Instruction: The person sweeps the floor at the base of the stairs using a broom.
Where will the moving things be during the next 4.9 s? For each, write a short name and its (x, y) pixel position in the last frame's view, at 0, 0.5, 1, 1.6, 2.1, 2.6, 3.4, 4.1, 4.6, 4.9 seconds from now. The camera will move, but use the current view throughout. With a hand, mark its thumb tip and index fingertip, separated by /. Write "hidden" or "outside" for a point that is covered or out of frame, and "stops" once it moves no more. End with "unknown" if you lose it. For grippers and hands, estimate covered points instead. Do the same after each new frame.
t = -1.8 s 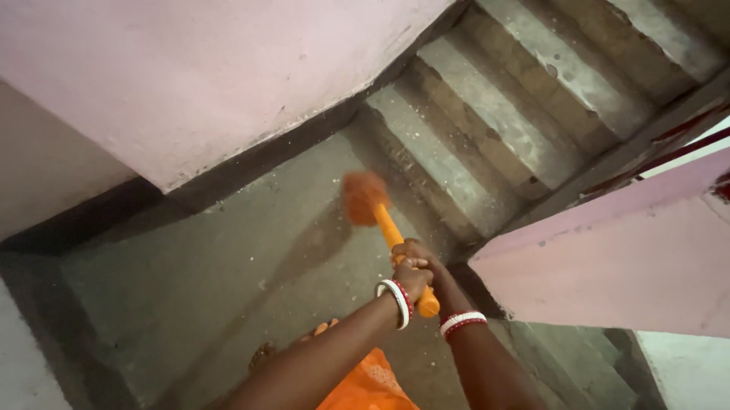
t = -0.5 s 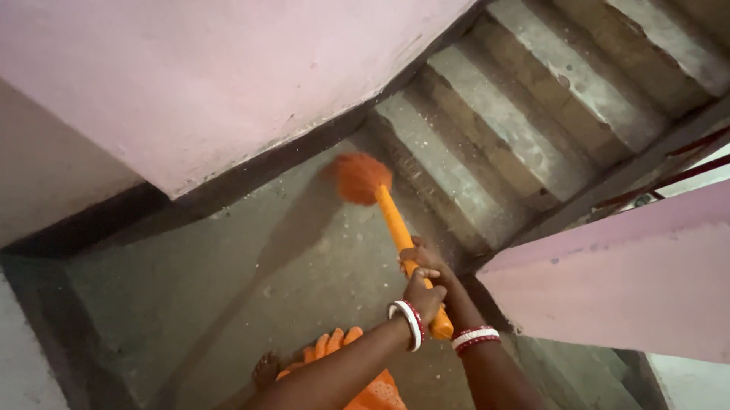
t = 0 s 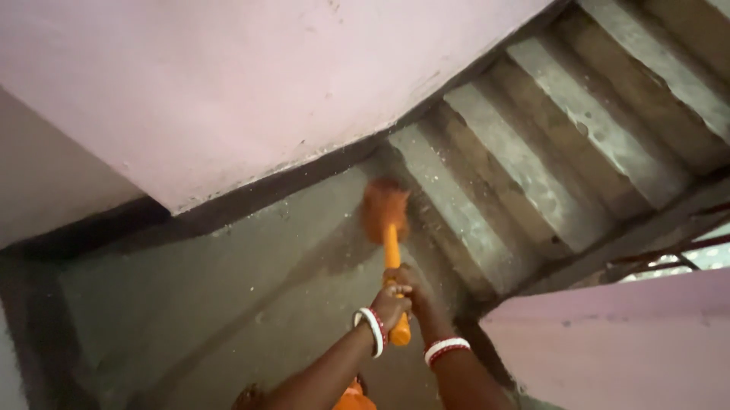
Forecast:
orange broom: (391, 241) (394, 235) (393, 212) (373, 228) (396, 207) (365, 224) (388, 233) (408, 308) (371, 307) (403, 295)
left hand: (409, 306)/(411, 292) (431, 346)/(429, 327) (404, 271)/(406, 258) (414, 306)/(412, 288) (432, 315)/(431, 299) (399, 294)/(396, 276) (463, 323)/(453, 302) (446, 338)/(445, 324) (429, 354)/(426, 334) (459, 379)/(457, 356)
right hand: (387, 285)/(388, 281) (398, 296)/(400, 279) (389, 251)/(389, 247) (380, 273)/(382, 266) (400, 271)/(401, 257) (369, 267)/(371, 261) (420, 323)/(419, 313) (413, 323)/(413, 315) (396, 347)/(394, 337) (428, 348)/(426, 338)

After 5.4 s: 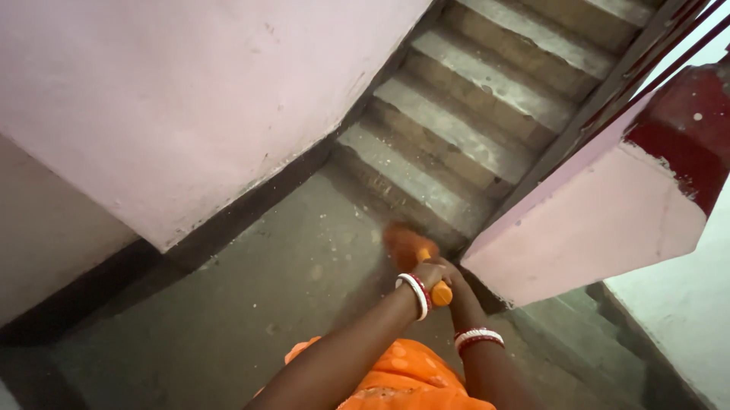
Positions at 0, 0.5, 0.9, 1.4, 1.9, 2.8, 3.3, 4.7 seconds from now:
orange broom: (423, 255) (388, 258) (355, 248) (381, 223) (408, 258) (361, 221) (409, 233) (392, 218)
left hand: (446, 276)/(444, 267) (414, 277)/(410, 270) (413, 277)/(413, 274) (440, 270)/(434, 260) (432, 277)/(430, 274) (415, 266)/(409, 255) (423, 270)/(421, 257) (405, 261)/(403, 248)
right hand: (417, 263)/(414, 259) (391, 272)/(385, 270) (384, 272)/(376, 270) (410, 270)/(410, 258) (409, 271)/(410, 265) (394, 259)/(383, 254) (402, 250)/(396, 251) (382, 238)/(379, 242)

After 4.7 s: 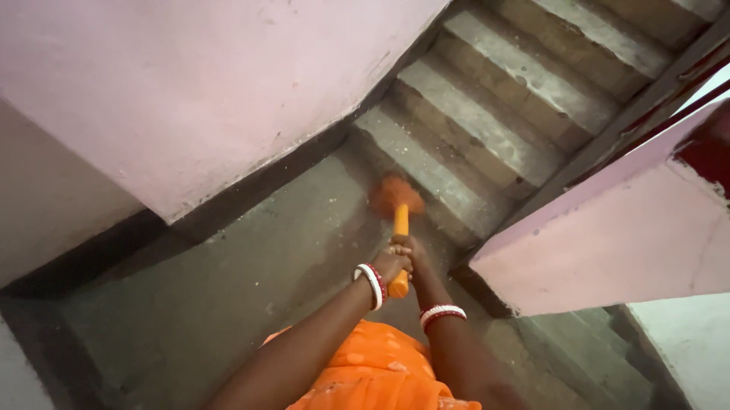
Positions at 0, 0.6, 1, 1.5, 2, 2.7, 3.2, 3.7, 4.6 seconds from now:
orange broom: (401, 218) (362, 225) (352, 212) (393, 217) (371, 237) (372, 216) (439, 264) (402, 269) (372, 216)
left hand: (409, 264)/(409, 250) (379, 256)/(376, 249) (392, 260)/(389, 250) (405, 266)/(404, 253) (389, 261)/(387, 256) (413, 273)/(410, 263) (446, 306)/(447, 296) (420, 291)/(420, 285) (417, 261)/(415, 254)
right hand: (388, 238)/(385, 241) (358, 246)/(356, 249) (361, 242)/(363, 247) (385, 239)/(384, 245) (367, 260)/(362, 259) (391, 261)/(384, 254) (425, 278)/(422, 283) (392, 276)/(389, 281) (387, 242)/(383, 246)

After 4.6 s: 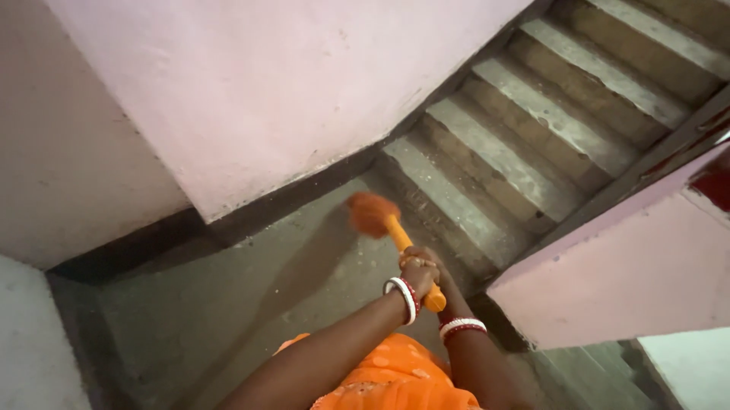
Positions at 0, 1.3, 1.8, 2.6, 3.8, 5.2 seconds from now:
orange broom: (396, 229) (383, 255) (399, 219) (407, 269) (434, 235) (409, 220)
left hand: (437, 274)/(435, 267) (417, 281)/(416, 274) (441, 275)/(438, 264) (427, 287)/(425, 284) (452, 286)/(452, 280) (435, 278)/(435, 270)
right hand: (408, 254)/(404, 259) (393, 269)/(385, 269) (416, 258)/(407, 255) (403, 275)/(399, 279) (430, 259)/(426, 265) (412, 255)/(408, 258)

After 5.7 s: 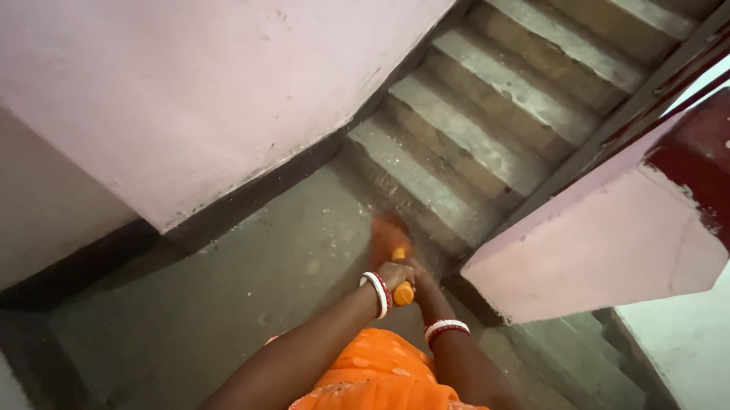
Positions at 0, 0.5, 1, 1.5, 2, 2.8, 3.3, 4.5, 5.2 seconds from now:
orange broom: (398, 254) (360, 246) (336, 209) (349, 179) (341, 200) (335, 148) (319, 182) (331, 175) (314, 183)
left hand: (412, 277)/(412, 274) (383, 270)/(383, 267) (380, 262)/(378, 253) (368, 235)/(368, 227) (367, 242)/(366, 238) (357, 209)/(355, 201) (350, 217)/(348, 212) (347, 212)/(348, 206) (359, 228)/(355, 220)
right hand: (396, 259)/(386, 261) (363, 258)/(357, 260) (352, 244)/(352, 243) (351, 214)/(352, 216) (346, 240)/(345, 237) (339, 191)/(341, 188) (325, 209)/(328, 210) (333, 207)/(336, 206) (329, 215)/(331, 213)

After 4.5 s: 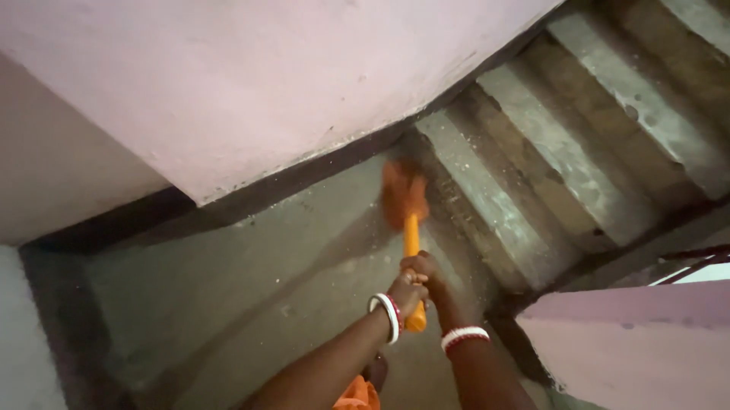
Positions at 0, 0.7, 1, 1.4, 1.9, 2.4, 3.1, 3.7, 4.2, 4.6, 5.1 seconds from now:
orange broom: (412, 231) (392, 244) (421, 238) (409, 222) (398, 232) (383, 274) (435, 289) (388, 312) (453, 347) (485, 389) (440, 391)
left hand: (426, 294)/(427, 281) (440, 329)/(435, 310) (457, 355)/(452, 335) (426, 306)/(426, 290) (429, 309)/(425, 292) (463, 358)/(447, 333) (485, 380)/(478, 353) (459, 376)/(460, 359) outside outside outside
right hand: (403, 268)/(406, 264) (401, 291)/(402, 284) (422, 303)/(423, 281) (403, 267)/(406, 260) (397, 277)/(401, 270) (415, 330)/(410, 322) (439, 328)/(438, 326) (411, 348)/(407, 340) (467, 382)/(458, 367) (471, 392)/(468, 380) (424, 399)/(422, 386)

